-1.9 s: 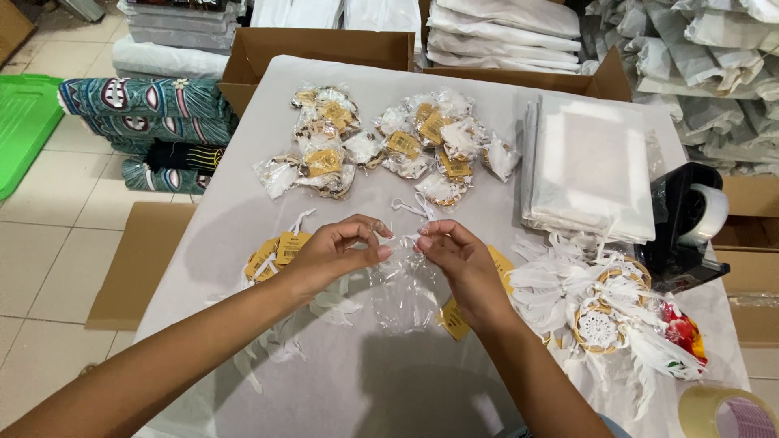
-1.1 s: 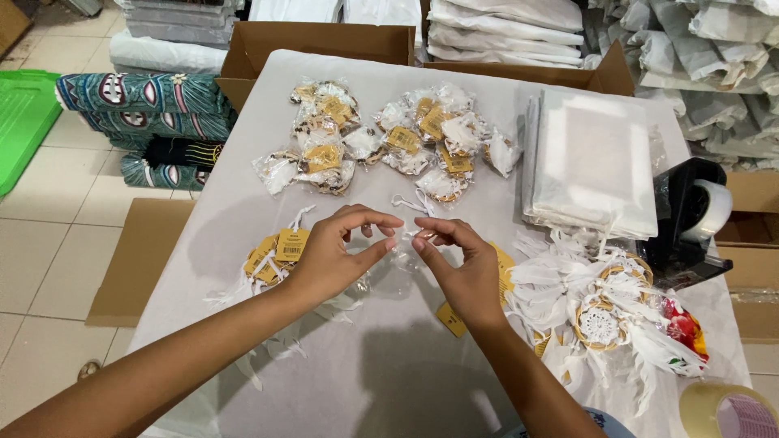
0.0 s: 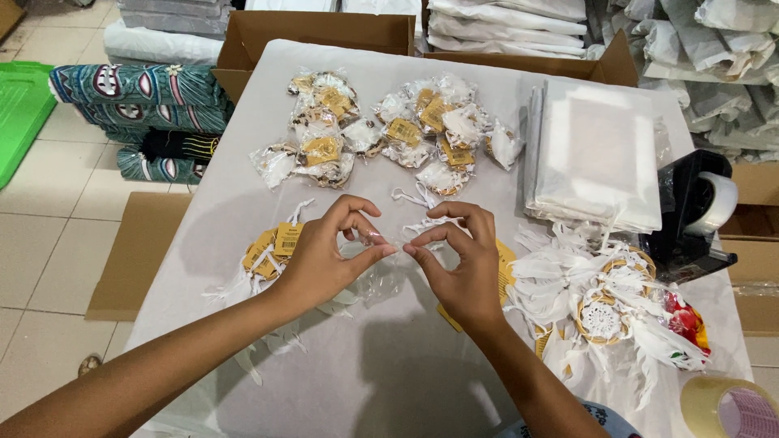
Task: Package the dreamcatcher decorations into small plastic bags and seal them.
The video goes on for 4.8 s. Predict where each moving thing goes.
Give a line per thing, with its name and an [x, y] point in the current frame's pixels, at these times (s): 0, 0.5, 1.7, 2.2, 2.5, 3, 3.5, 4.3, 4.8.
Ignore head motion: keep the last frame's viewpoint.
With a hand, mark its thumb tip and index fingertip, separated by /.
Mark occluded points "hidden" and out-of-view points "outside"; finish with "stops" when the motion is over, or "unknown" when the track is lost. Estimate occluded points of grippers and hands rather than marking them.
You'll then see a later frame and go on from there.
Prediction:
small clear plastic bag: [385, 268] [382, 270] [379, 276] [374, 278] [379, 270] [390, 261] [385, 276] [330, 379] [325, 395]
left hand: [388, 254]/[378, 216] [388, 254]/[387, 247] [384, 266]/[383, 248] [383, 266]/[382, 257] [388, 258]/[382, 247] [394, 265]/[394, 250] [361, 331]/[386, 296] [289, 389]/[294, 373] [283, 385]/[296, 375]
right hand: [406, 245]/[416, 245] [404, 252]/[412, 248] [403, 251]/[403, 245] [407, 255]/[404, 248] [405, 252]/[402, 245] [409, 257]/[404, 247] [419, 251]/[405, 254] [331, 366]/[329, 327] [339, 356]/[339, 358]

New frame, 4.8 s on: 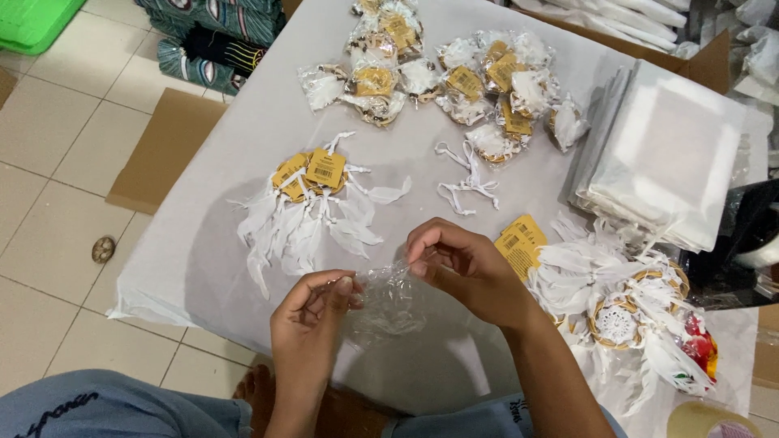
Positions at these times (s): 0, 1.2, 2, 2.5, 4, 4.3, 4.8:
small clear plastic bag: [387, 299] [399, 287] [421, 271] [454, 260] [462, 216] [473, 219] [488, 217]
left hand: [348, 280]/[356, 277] [397, 289]/[380, 263] [420, 279]/[413, 256] [446, 234]/[448, 224] [460, 184]/[470, 173] [464, 177]/[474, 145] [480, 199]/[488, 166]
right hand: [413, 265]/[411, 268] [417, 250]/[417, 252] [436, 238]/[437, 238] [462, 218]/[463, 210] [496, 186]/[497, 191] [510, 187]/[513, 189] [517, 186]/[535, 180]

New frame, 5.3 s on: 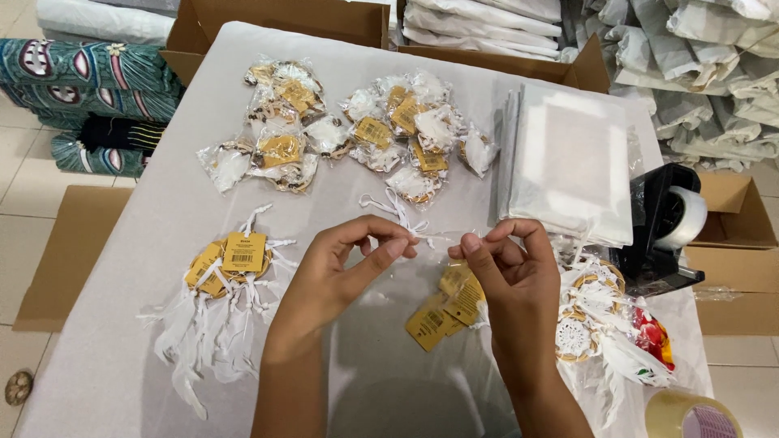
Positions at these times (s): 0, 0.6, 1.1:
left hand: [407, 245]/[414, 244] [401, 240]/[392, 251] [402, 238]/[400, 217]
right hand: [467, 240]/[488, 243] [470, 244]/[468, 235] [474, 242]/[473, 234]

